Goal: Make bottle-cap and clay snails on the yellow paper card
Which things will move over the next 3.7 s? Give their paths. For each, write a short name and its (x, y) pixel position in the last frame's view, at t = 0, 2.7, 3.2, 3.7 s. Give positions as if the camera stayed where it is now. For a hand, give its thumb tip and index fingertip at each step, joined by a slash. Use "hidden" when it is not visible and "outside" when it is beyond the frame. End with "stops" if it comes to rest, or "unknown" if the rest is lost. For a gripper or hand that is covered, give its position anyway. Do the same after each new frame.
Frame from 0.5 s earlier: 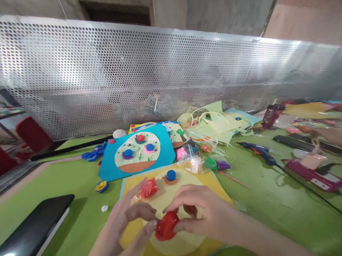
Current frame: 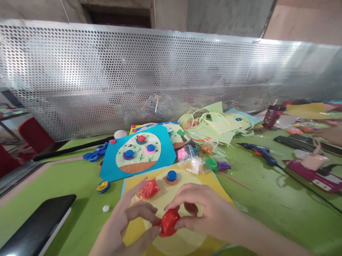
red bottle-cap and clay snail: (169, 222) (169, 229) (150, 213) (150, 214)
right hand: (174, 225)/(167, 215) (174, 230)/(162, 219) (234, 141)/(229, 136) (256, 150)/(259, 149)

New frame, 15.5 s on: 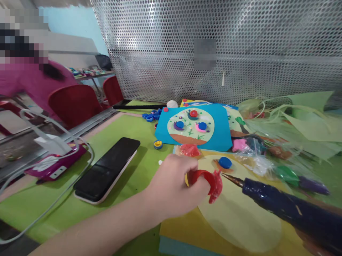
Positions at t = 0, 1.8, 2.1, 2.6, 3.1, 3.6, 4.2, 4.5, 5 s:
red bottle-cap and clay snail: (207, 183) (203, 174) (203, 168) (208, 171) (213, 177) (222, 189) (215, 187) (213, 186) (212, 191)
left hand: (197, 179)/(185, 183) (192, 171)/(184, 178) (197, 164)/(198, 177) (210, 173)/(206, 177) (225, 181)/(219, 183) (223, 183)/(216, 198) (191, 161)/(197, 159) (190, 163)/(199, 164) (193, 177)/(213, 163)

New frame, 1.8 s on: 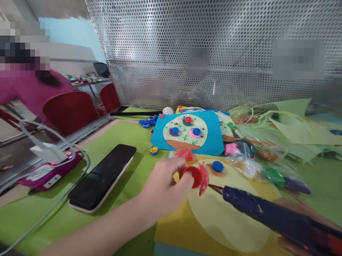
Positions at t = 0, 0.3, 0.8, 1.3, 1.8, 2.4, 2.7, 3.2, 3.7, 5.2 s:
red bottle-cap and clay snail: (196, 178) (199, 173) (206, 178) (211, 185) (220, 197) (210, 191) (209, 190) (207, 194) (204, 195) (207, 194)
dark blue hot glue gun: hidden (323, 161) outside outside stops
left hand: (185, 175)/(177, 183) (190, 168)/(191, 181) (202, 177)/(199, 181) (215, 184)/(211, 187) (214, 186)/(208, 201) (186, 166)/(192, 164) (185, 168)/(194, 169) (188, 182)/(206, 168) (182, 189)/(209, 169) (191, 193)/(219, 171)

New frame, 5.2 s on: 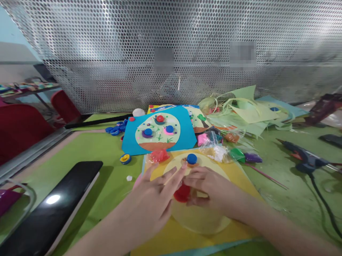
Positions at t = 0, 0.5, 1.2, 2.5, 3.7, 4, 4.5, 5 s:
dark blue hot glue gun: (304, 156) (304, 156) (304, 156) (304, 156) outside (283, 127) (221, 136) (237, 154)
left hand: (165, 196)/(187, 167) (164, 196)/(186, 165) (157, 198)/(178, 163) (156, 203)/(174, 167) (175, 188)/(185, 172) (237, 203)/(229, 177) (271, 172)/(258, 178) (282, 210)/(267, 213)
right hand: (186, 203)/(178, 188) (183, 202)/(179, 184) (188, 200)/(179, 187) (189, 195)/(177, 186) (333, 142)/outside (301, 166)/outside (324, 198)/outside outside

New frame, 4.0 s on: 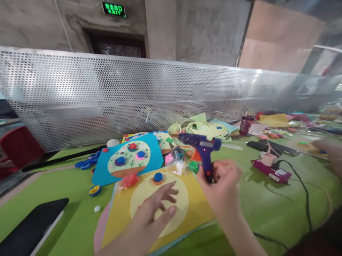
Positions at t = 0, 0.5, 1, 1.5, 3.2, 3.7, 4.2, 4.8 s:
dark blue hot glue gun: (202, 144) (173, 155) (187, 167) (198, 175) (229, 156) stops
left hand: (172, 198)/(175, 184) (187, 173)/(189, 179) (195, 195)/(195, 203) (202, 202)/(197, 210) (115, 217)/(137, 183) (114, 222)/(137, 183) (115, 223)/(143, 199) (114, 223)/(142, 195)
right hand: (204, 166)/(215, 160) (204, 181)/(203, 166) (227, 183)/(218, 176) (237, 194)/(226, 187) (195, 154)/(197, 156) (168, 202)/(161, 198) (168, 206)/(159, 200) (168, 207)/(160, 201)

